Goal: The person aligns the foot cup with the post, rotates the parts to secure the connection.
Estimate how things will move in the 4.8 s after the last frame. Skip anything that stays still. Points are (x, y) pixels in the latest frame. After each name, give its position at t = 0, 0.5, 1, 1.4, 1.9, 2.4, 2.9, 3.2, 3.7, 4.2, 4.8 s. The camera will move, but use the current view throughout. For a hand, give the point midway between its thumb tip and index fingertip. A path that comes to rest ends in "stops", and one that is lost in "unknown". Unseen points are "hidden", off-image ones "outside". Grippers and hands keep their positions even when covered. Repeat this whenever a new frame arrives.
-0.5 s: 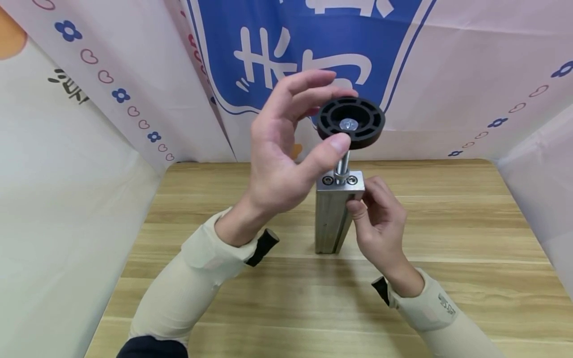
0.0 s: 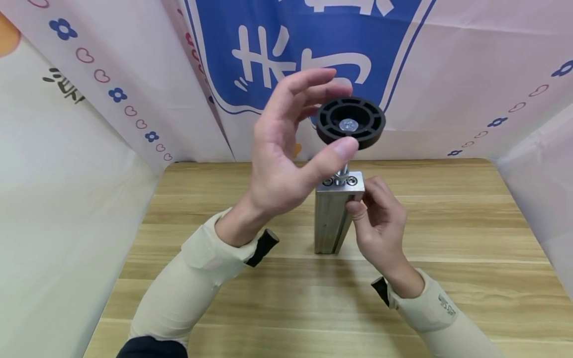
left hand: (330, 110) (338, 110) (330, 112) (329, 112) (329, 109) (342, 113) (335, 112) (332, 112) (337, 112) (345, 115) (338, 113)

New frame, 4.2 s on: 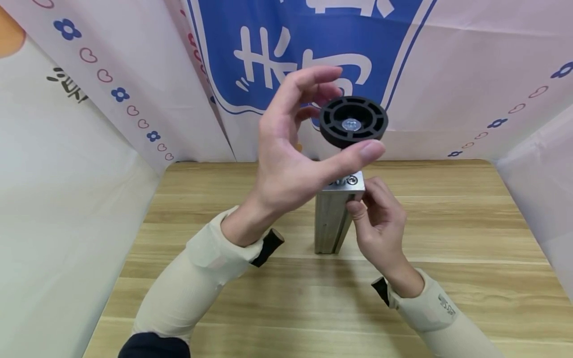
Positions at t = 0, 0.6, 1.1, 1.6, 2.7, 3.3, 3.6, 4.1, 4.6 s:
left hand: (345, 114) (338, 113) (332, 111) (339, 112) (331, 114) (342, 115) (344, 117) (338, 115) (333, 113)

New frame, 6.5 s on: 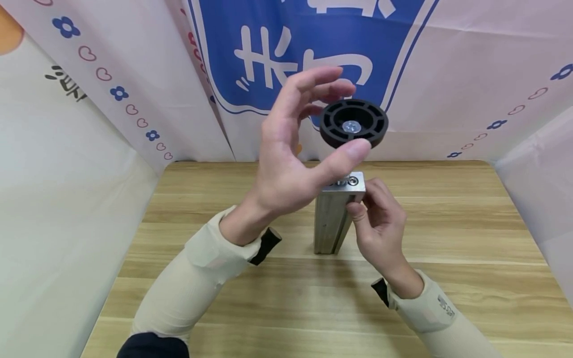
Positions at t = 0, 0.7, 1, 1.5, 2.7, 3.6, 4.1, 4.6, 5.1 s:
left hand: (340, 110) (340, 113) (333, 110) (333, 109) (335, 111) (342, 115) (340, 117) (332, 119) (335, 115)

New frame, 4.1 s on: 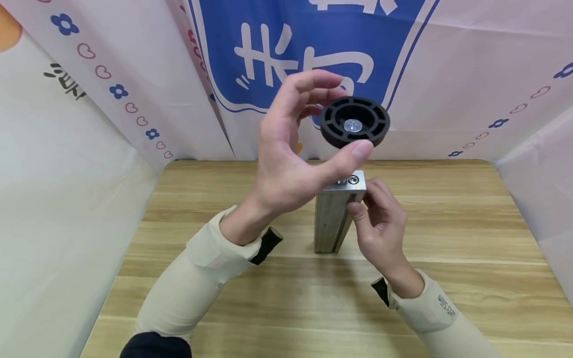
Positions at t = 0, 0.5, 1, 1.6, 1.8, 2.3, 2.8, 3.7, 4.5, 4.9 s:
left hand: (341, 116) (333, 117) (336, 114) (339, 115) (334, 114) (330, 111) (334, 111) (335, 114) (337, 112) (348, 116)

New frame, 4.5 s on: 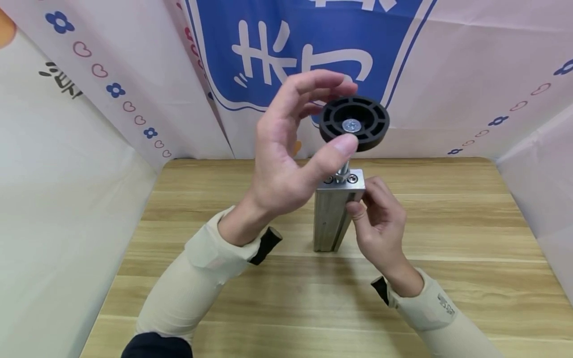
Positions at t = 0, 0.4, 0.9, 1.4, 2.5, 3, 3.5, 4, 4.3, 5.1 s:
left hand: (335, 111) (346, 115) (336, 114) (329, 113) (337, 115) (330, 114) (338, 115) (333, 115) (329, 114) (339, 113)

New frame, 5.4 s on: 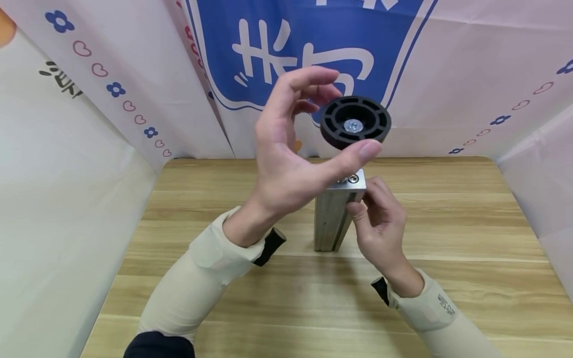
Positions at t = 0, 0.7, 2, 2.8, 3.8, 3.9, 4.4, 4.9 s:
left hand: (343, 114) (330, 114) (332, 115) (330, 114) (336, 117) (332, 118) (329, 111) (340, 122)

